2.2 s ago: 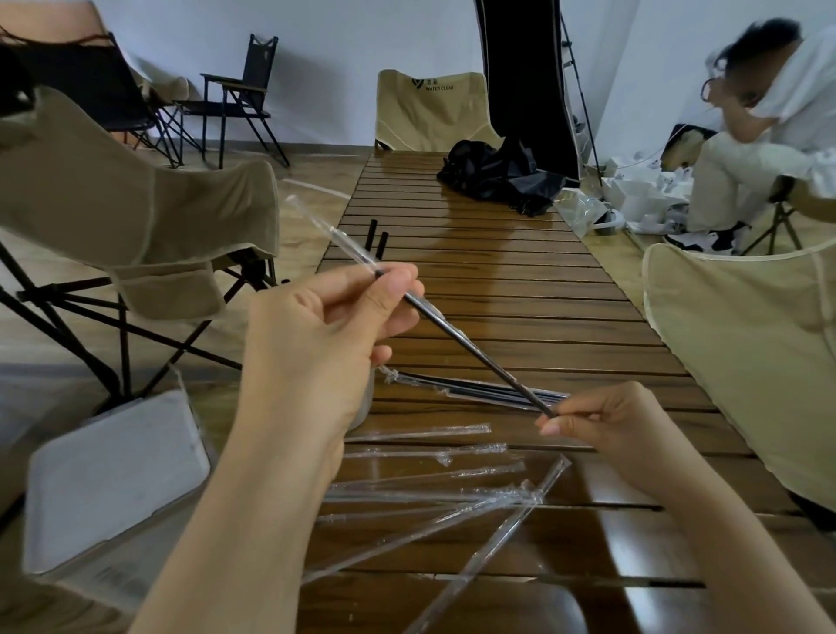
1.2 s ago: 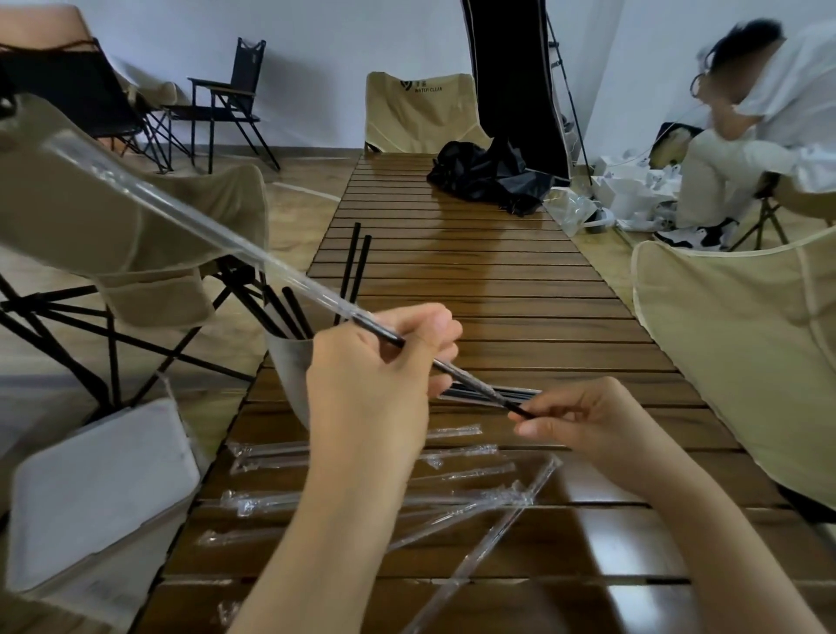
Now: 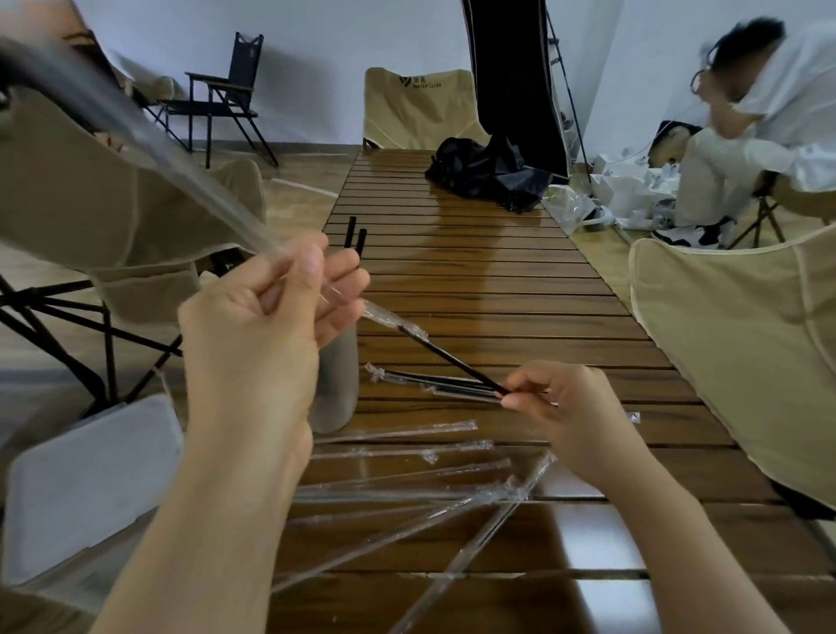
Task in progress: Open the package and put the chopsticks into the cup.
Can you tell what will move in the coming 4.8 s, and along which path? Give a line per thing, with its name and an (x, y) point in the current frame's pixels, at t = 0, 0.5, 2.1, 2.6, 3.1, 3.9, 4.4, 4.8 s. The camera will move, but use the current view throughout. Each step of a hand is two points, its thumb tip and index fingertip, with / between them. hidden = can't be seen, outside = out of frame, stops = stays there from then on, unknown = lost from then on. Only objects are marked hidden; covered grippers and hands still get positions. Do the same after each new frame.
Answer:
black chopstick: (438, 352) (478, 347) (466, 347) (395, 314) (291, 265) hidden hidden hidden
clear plastic wrapper: (261, 243) (480, 390) hidden hidden hidden hidden hidden hidden
black chopstick: hidden hidden hidden (526, 406) (526, 406) (526, 406) (519, 438) (473, 402)
clear plastic wrapper: hidden hidden hidden (526, 406) (526, 406) (526, 406) (519, 438) (473, 402)
left hand: (312, 248)/(325, 230) (435, 415)/(417, 414) (433, 310)/(444, 296) unknown
right hand: (505, 395)/(495, 394) (499, 391)/(490, 371) (483, 374)/(476, 364) (495, 419)/(491, 398) (492, 447)/(495, 403) (505, 445)/(503, 407) (531, 435)/(510, 418) (482, 401)/(466, 396)

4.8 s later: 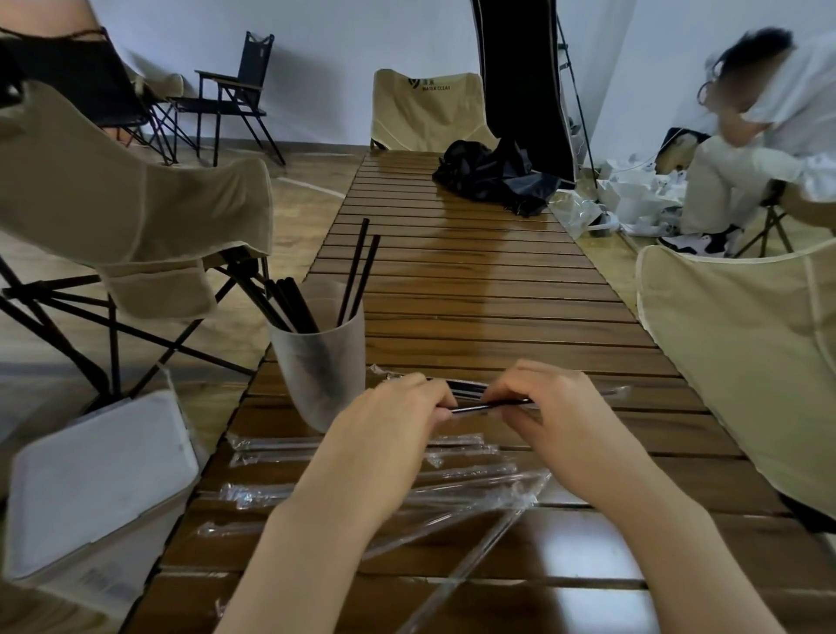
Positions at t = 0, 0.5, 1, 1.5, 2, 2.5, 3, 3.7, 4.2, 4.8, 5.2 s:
black chopstick: (481, 407) (454, 407) (446, 403) (428, 408) (427, 411) (421, 409) (373, 408) (340, 405) (354, 405) (376, 406) (416, 401)
clear plastic wrapper: (481, 407) (454, 410) (446, 406) (421, 408) (420, 410) (415, 409) (360, 408) (321, 406) (335, 406) (344, 408) (307, 416)
left hand: (456, 396)/(463, 392) (396, 394)/(404, 415) (408, 385)/(418, 412) (451, 407)/(457, 395) (467, 395)/(461, 398) (460, 390)/(455, 397) (429, 386)/(426, 396) (403, 392)/(401, 395) (417, 395)/(422, 396) (418, 399)/(420, 397) (379, 404)/(378, 402)
right hand: (489, 406)/(474, 400) (512, 410)/(509, 427) (489, 405)/(479, 423) (480, 403)/(458, 399) (470, 405)/(467, 411) (481, 393)/(476, 403) (499, 385)/(497, 396) (500, 414)/(497, 406) (472, 415)/(478, 421) (487, 404)/(479, 410) (537, 383)/(526, 380)

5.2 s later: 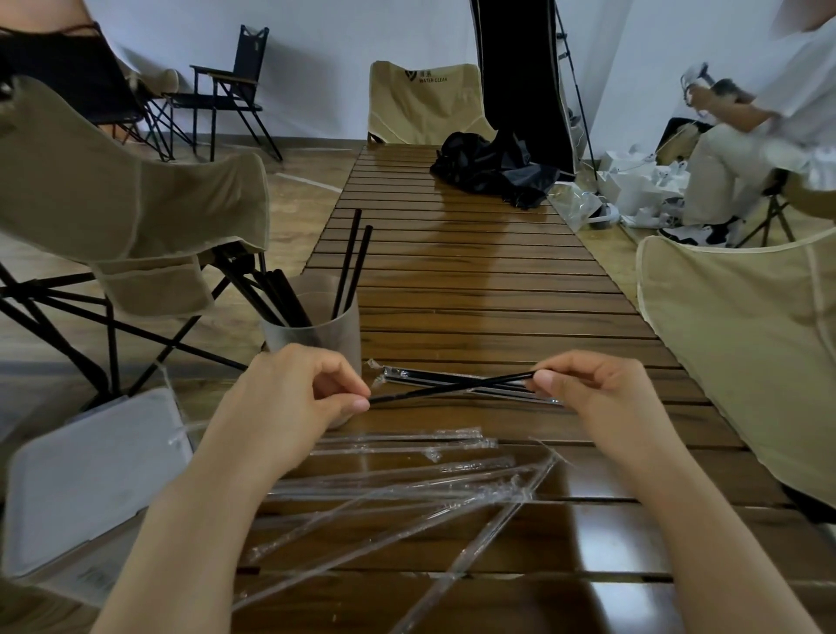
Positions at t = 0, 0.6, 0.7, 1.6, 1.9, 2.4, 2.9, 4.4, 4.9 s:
black chopstick: (411, 395) (408, 401) (409, 404) (421, 416) (433, 408) (429, 419) (493, 403) hidden (281, 227)
clear plastic wrapper: (300, 412) (323, 419) (324, 420) (263, 444) (242, 436) (211, 460) (237, 476) (365, 438) (365, 438)
left hand: (374, 398)/(373, 396) (411, 398)/(413, 389) (412, 402)/(412, 394) (383, 417)/(375, 416) (394, 418)/(400, 407) (383, 412)/(391, 422) (397, 444)/(394, 450) unknown
right hand: (535, 376)/(523, 373) (495, 384)/(487, 351) (489, 391)/(483, 385) (498, 403)/(497, 402) (496, 402)/(493, 400) (471, 417)/(465, 412) (511, 401)/(507, 400) (488, 424)/(495, 395) (472, 433)/(496, 382)

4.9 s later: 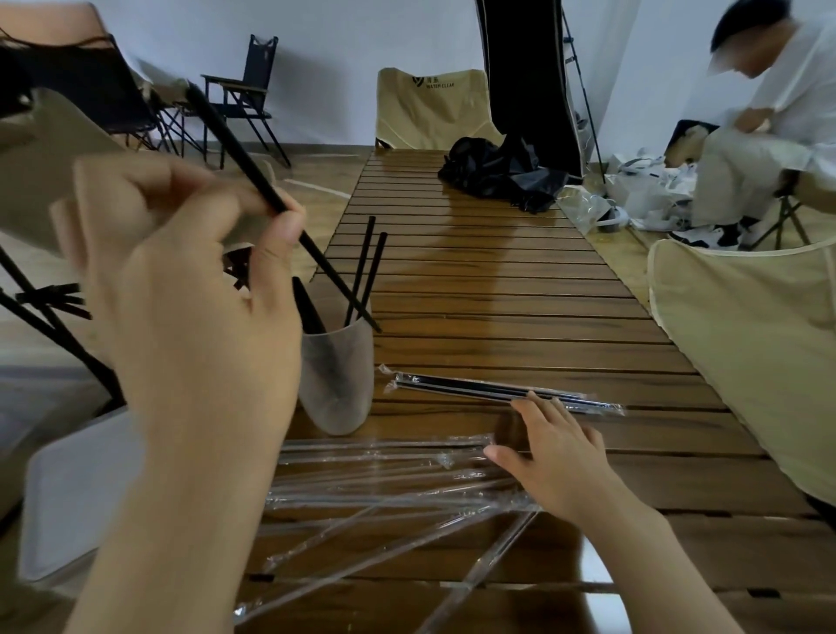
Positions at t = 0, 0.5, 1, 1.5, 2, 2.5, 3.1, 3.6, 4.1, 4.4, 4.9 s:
black chopstick: (300, 235) (288, 232) (275, 228) (259, 223) hidden hidden hidden hidden hidden hidden hidden
black chopstick: (496, 396) (494, 402) (491, 408) (488, 414) (487, 415) (499, 419) (514, 388) (462, 397) (434, 402) (433, 403) (384, 404)
clear plastic wrapper: (496, 396) (494, 402) (491, 408) (488, 414) (487, 415) (499, 419) (514, 388) (455, 399) (425, 405) (427, 404) (378, 405)

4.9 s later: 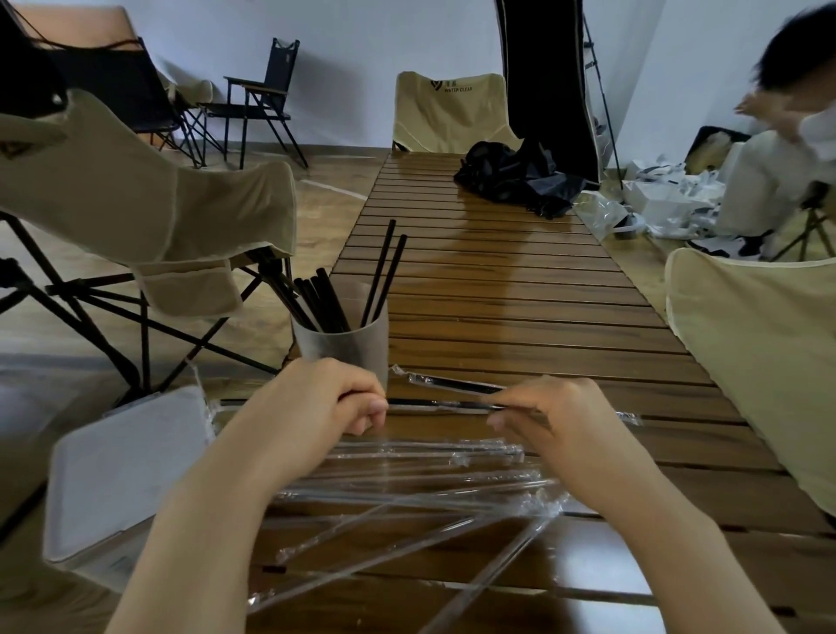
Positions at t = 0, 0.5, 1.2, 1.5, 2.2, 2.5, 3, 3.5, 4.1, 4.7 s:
black chopstick: (398, 404) (414, 416) (415, 417) (411, 427) (403, 428) (376, 417) (395, 435) (447, 426) (456, 424) (545, 414)
clear plastic wrapper: (392, 405) (408, 416) (408, 417) (391, 424) (377, 426) (344, 415) (278, 442) (271, 430) (241, 419) (188, 418)
left hand: (389, 390)/(385, 424) (411, 407)/(403, 440) (409, 404)/(406, 438) (415, 412)/(411, 444) (405, 419)/(405, 450) (367, 404)/(365, 436) (443, 424)/(451, 422) (423, 419)/(430, 421) (408, 416)/(412, 419) (385, 408)/(386, 413)
right hand: (488, 418)/(473, 412) (466, 422)/(461, 442) (471, 424)/(466, 445) (450, 445)/(453, 454) (464, 434)/(468, 456) (498, 430)/(512, 461) (477, 435)/(482, 454) (463, 429)/(456, 429) (461, 422)/(453, 415) (495, 412)/(486, 403)

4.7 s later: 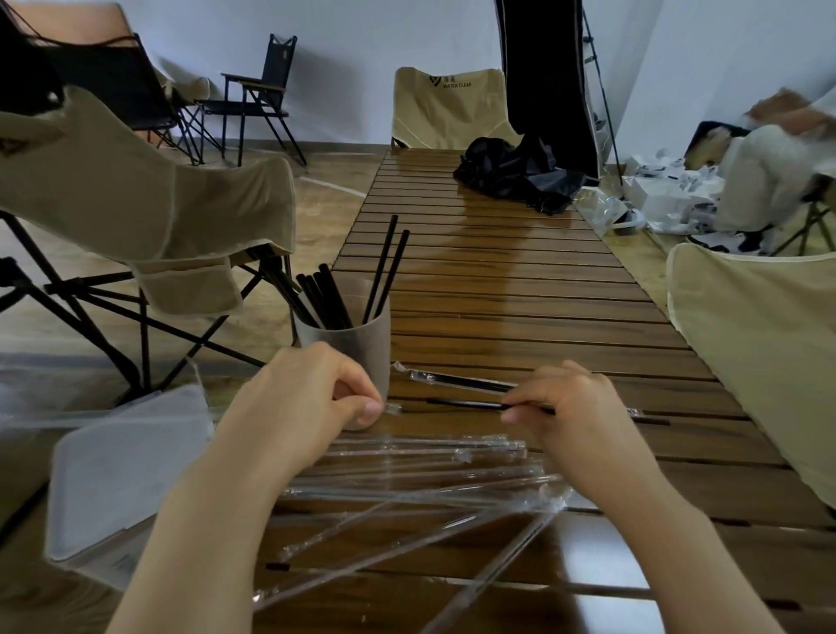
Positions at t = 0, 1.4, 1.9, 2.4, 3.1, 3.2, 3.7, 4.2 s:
black chopstick: (549, 410) hidden (320, 211) (298, 261) hidden hidden hidden hidden
clear plastic wrapper: (189, 417) (381, 440) stops
wrapped black chopstick: (509, 390) (509, 390) (509, 390) (509, 390) (517, 409) (513, 415) (522, 428) (520, 400)
wrapped black chopstick: (494, 384) (494, 384) (494, 384) (494, 384) (525, 427) (522, 436) (533, 438) (533, 437)
pile of empty clear wrappers: (411, 498) (411, 498) (411, 498) (411, 498) (411, 498) (411, 498) (395, 497) (375, 475)
right hand: (498, 409)/(489, 400) (519, 429)/(526, 386) (465, 385)/(466, 342) (460, 386)/(461, 353) (510, 422)/(526, 383) (523, 424)/(520, 391) (530, 424)/(529, 412) (543, 405)/(526, 393)

